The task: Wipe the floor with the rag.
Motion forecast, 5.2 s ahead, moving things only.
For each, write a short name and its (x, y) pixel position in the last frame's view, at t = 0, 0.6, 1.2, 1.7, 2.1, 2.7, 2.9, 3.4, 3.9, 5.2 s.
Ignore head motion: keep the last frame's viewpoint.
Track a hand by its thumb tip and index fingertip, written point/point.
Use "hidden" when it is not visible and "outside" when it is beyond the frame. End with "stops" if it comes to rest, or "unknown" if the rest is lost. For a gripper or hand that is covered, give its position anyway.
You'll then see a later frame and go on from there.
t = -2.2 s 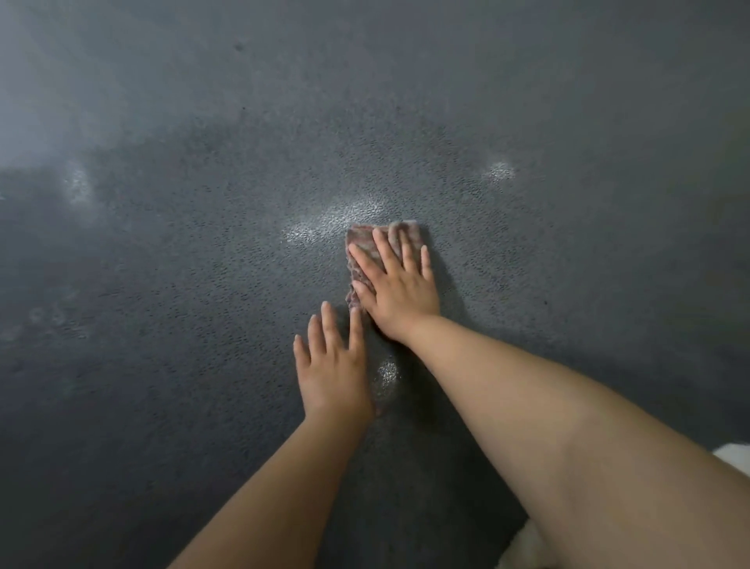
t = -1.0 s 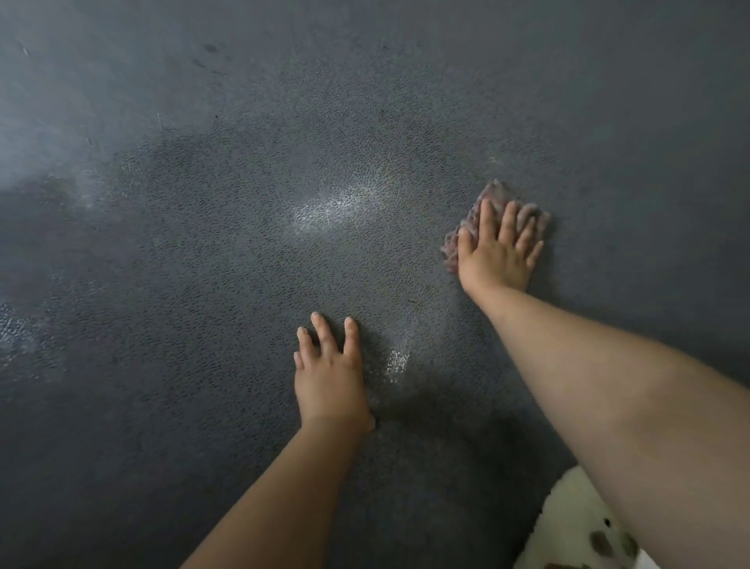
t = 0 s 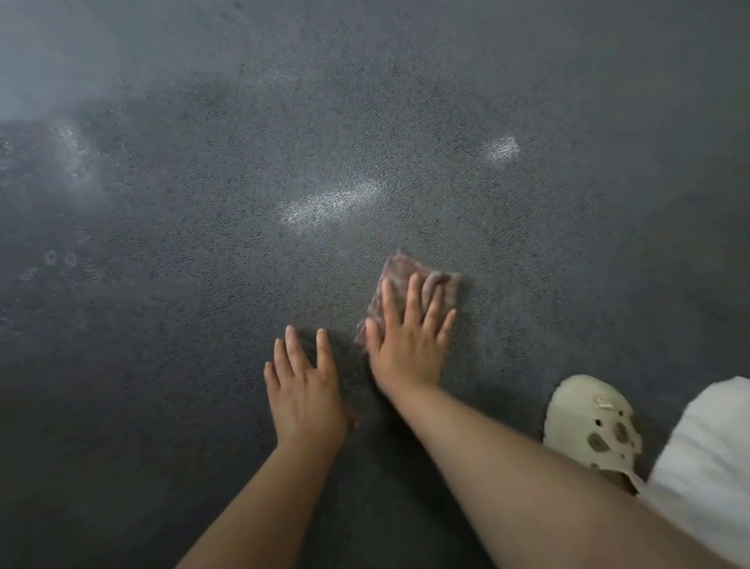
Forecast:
pinkish-brown folded rag: (409, 305) (504, 286) (464, 326) (473, 372) (341, 414) (295, 466) (269, 487) (250, 411) (219, 490) (146, 540)
left hand: (356, 408)/(314, 320) (373, 440)/(331, 339) (372, 439)/(329, 337) (330, 463)/(295, 360) (273, 514)/(213, 414) (245, 537)/(191, 439) (195, 556)/(140, 454) (198, 551)/(128, 461) (167, 564)/(103, 478) outside/(3, 559)
right hand: (369, 321)/(387, 284) (471, 289)/(492, 254) (429, 344)/(439, 296) (424, 376)/(465, 351) (328, 462)/(315, 404) (259, 530)/(258, 464) (278, 540)/(249, 495) (211, 441)/(205, 385) (209, 544)/(186, 486) outside/(102, 539)

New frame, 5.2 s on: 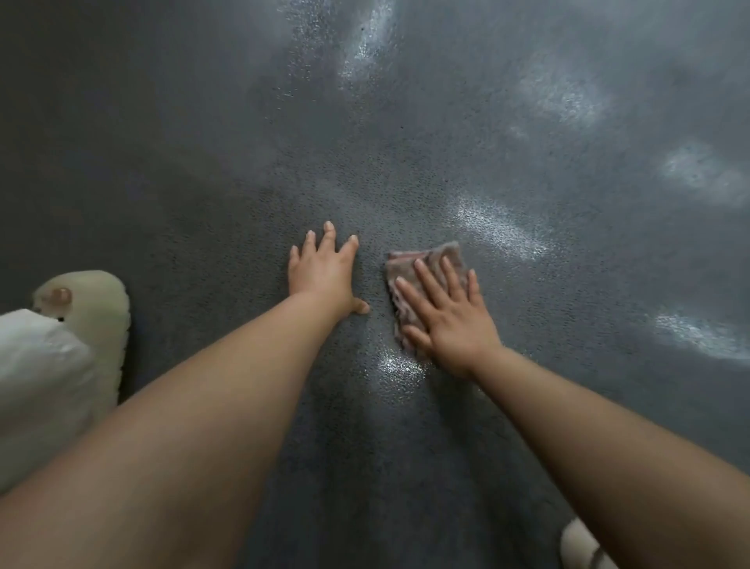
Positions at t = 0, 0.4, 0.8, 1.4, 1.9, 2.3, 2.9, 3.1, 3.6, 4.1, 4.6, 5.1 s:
pinkish-brown folded rag: (429, 298) (453, 208) (354, 297) (388, 222) (325, 247) (288, 235) (267, 193) (276, 134) (297, 78) (185, 243) (271, 135) (183, 246)
left hand: (370, 305)/(351, 228) (369, 304)/(351, 230) (271, 271)/(284, 217) (283, 302)/(278, 215) (258, 289)/(262, 200) (222, 279)/(219, 183) (226, 280)/(202, 183) (225, 279)/(203, 183) (224, 278)/(206, 184) (129, 231)/(115, 192) (206, 274)/(149, 233) (129, 265)/(107, 216)
right hand: (401, 326)/(399, 272) (416, 214)/(434, 174) (310, 327)/(328, 283) (359, 238)/(373, 193) (286, 275)/(304, 229) (285, 280)/(274, 238) (256, 239)/(255, 206) (255, 164)/(251, 123) (265, 96)/(275, 58) (157, 297)/(166, 269) (250, 161)/(250, 118) (152, 290)/(158, 258)

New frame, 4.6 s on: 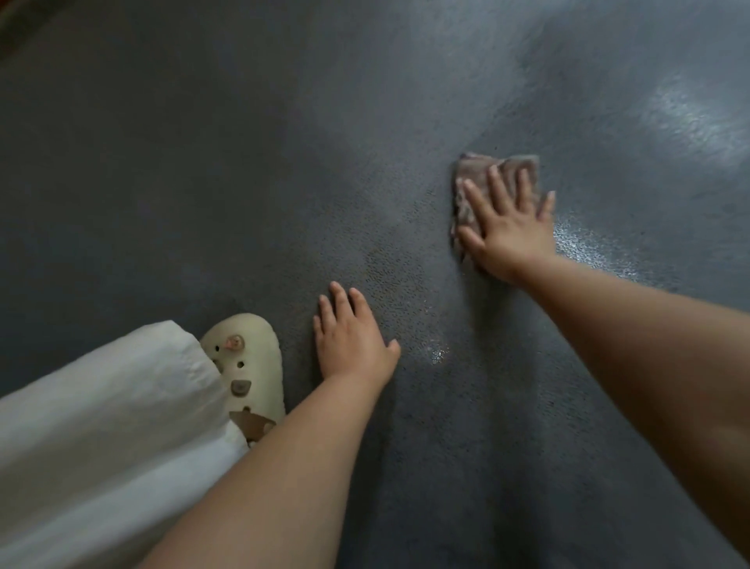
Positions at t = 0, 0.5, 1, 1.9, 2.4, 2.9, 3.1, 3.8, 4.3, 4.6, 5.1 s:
pinkish-brown folded rag: (497, 206) (384, 304) (452, 296) (486, 385) (593, 358) (581, 416) (676, 365) (595, 510) outside outside (578, 495)
left hand: (395, 333)/(348, 279) (334, 314)/(319, 258) (394, 340)/(384, 287) (431, 395)/(436, 317) (431, 416)/(436, 321) (430, 414)/(434, 320) (430, 415)/(434, 320) (476, 431)/(511, 367) outside/(680, 545) outside/(670, 540) (660, 529)/(634, 456)
right hand: (459, 223)/(467, 176) (345, 339)/(345, 300) (422, 327)/(418, 289) (458, 430)/(450, 386) (531, 356)/(559, 313) (534, 417)/(550, 367) (622, 358)/(654, 320) (548, 506)/(564, 449) outside outside outside

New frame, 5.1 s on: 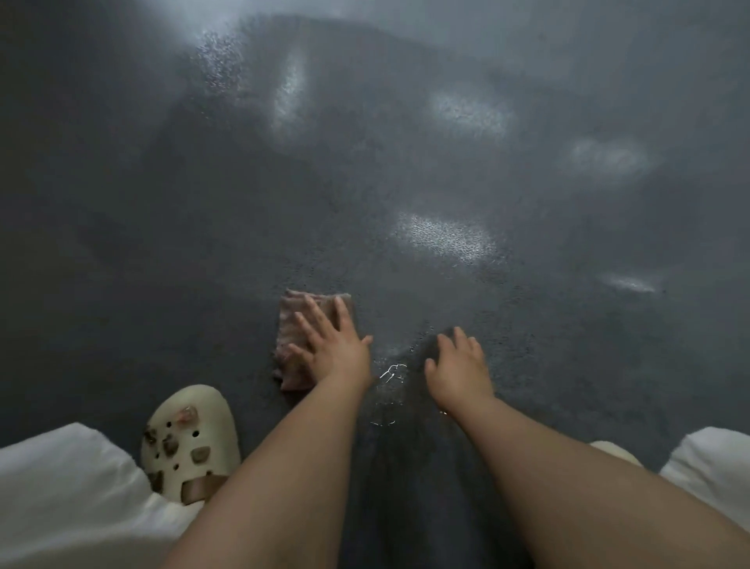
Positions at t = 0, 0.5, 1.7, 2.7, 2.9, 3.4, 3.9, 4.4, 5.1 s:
pinkish-brown folded rag: (313, 339) (285, 327) (426, 358) (414, 349) (438, 374) (494, 358) (458, 376) (562, 370) (561, 338)
left hand: (370, 331)/(334, 292) (321, 310)/(289, 280) (379, 318)/(376, 284) (374, 346)/(383, 287) (379, 372)/(383, 289) (380, 375)/(385, 288) stops
right hand: (429, 354)/(441, 329) (443, 353)/(448, 314) (399, 374)/(411, 338) (382, 363)/(395, 330) (411, 395)/(422, 354) (459, 358)/(487, 332) (437, 392)/(442, 359) (531, 365)/(564, 343) (527, 327)/(561, 309)

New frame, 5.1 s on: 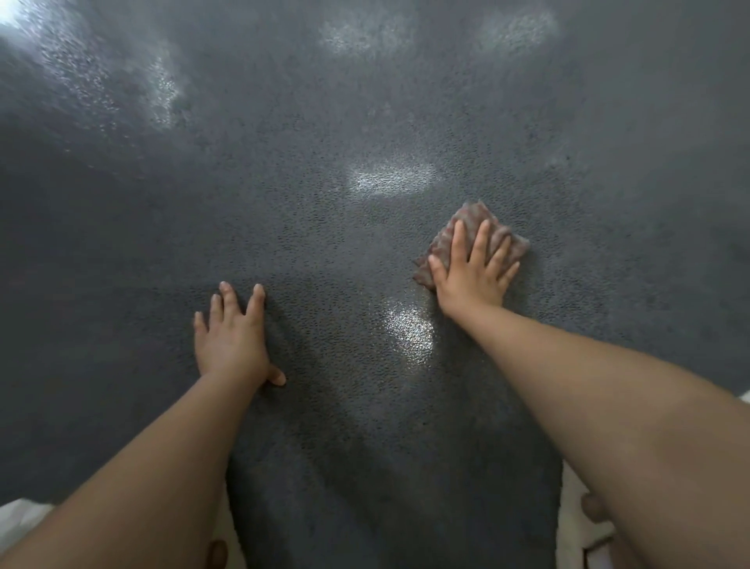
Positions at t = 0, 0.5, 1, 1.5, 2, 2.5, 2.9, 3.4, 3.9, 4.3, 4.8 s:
pinkish-brown folded rag: (471, 253) (469, 257) (477, 255) (508, 220) (537, 147) (599, 239) (578, 228) (552, 117) (656, 266) (653, 302) (679, 242)
left hand: (286, 376)/(254, 278) (314, 326)/(310, 265) (501, 254)/(514, 203) (555, 231)/(561, 194) (579, 145)/(544, 109) (640, 264)/(637, 232) (603, 247)/(619, 211) (592, 117)/(577, 86) (696, 295)/(705, 266) (645, 305)/(658, 275) (595, 311)/(617, 228)
right hand: (430, 256)/(461, 221) (502, 267)/(517, 235) (580, 272)/(596, 244) (591, 273)/(597, 256) (593, 271)/(609, 249) (674, 286)/(674, 275) (672, 295)/(670, 287) (665, 302)/(669, 287) (720, 315)/(703, 305) (670, 306)/(663, 298) (660, 235)/(688, 214)

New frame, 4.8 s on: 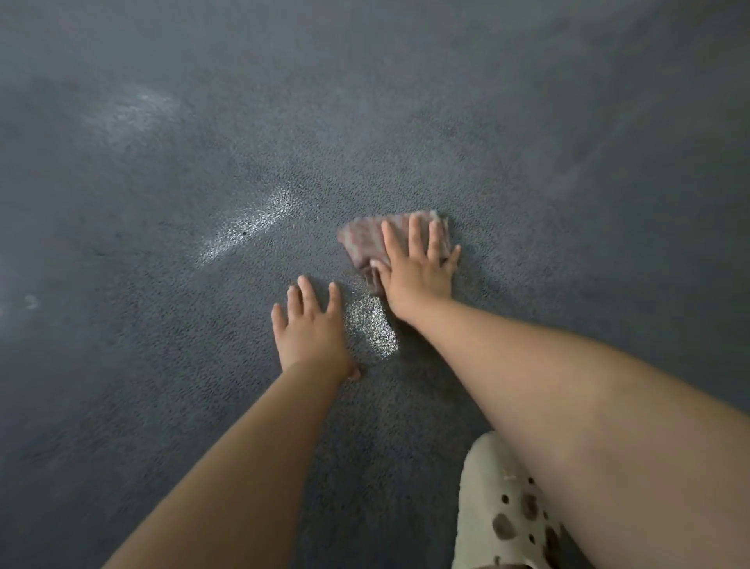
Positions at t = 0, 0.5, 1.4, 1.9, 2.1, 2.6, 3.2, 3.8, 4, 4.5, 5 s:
pinkish-brown folded rag: (396, 248) (413, 211) (390, 356) (402, 396) (338, 464) (400, 329) (331, 328) (456, 380) (375, 463) (375, 400) outside
left hand: (359, 369)/(330, 273) (358, 367)/(330, 273) (318, 467)/(283, 372) (294, 530)/(246, 427) (290, 530)/(223, 450) outside/(233, 480) outside/(231, 480) outside/(231, 479) outside/(231, 481) outside/(215, 549) outside
right hand: (374, 254)/(388, 216) (377, 215)/(387, 180) (362, 392)/(354, 347) (351, 407)/(370, 362) (302, 523)/(304, 468) (354, 343)/(365, 301) (292, 350)/(293, 304) (412, 375)/(450, 346) (326, 493)/(352, 441) (335, 425)/(342, 373) outside

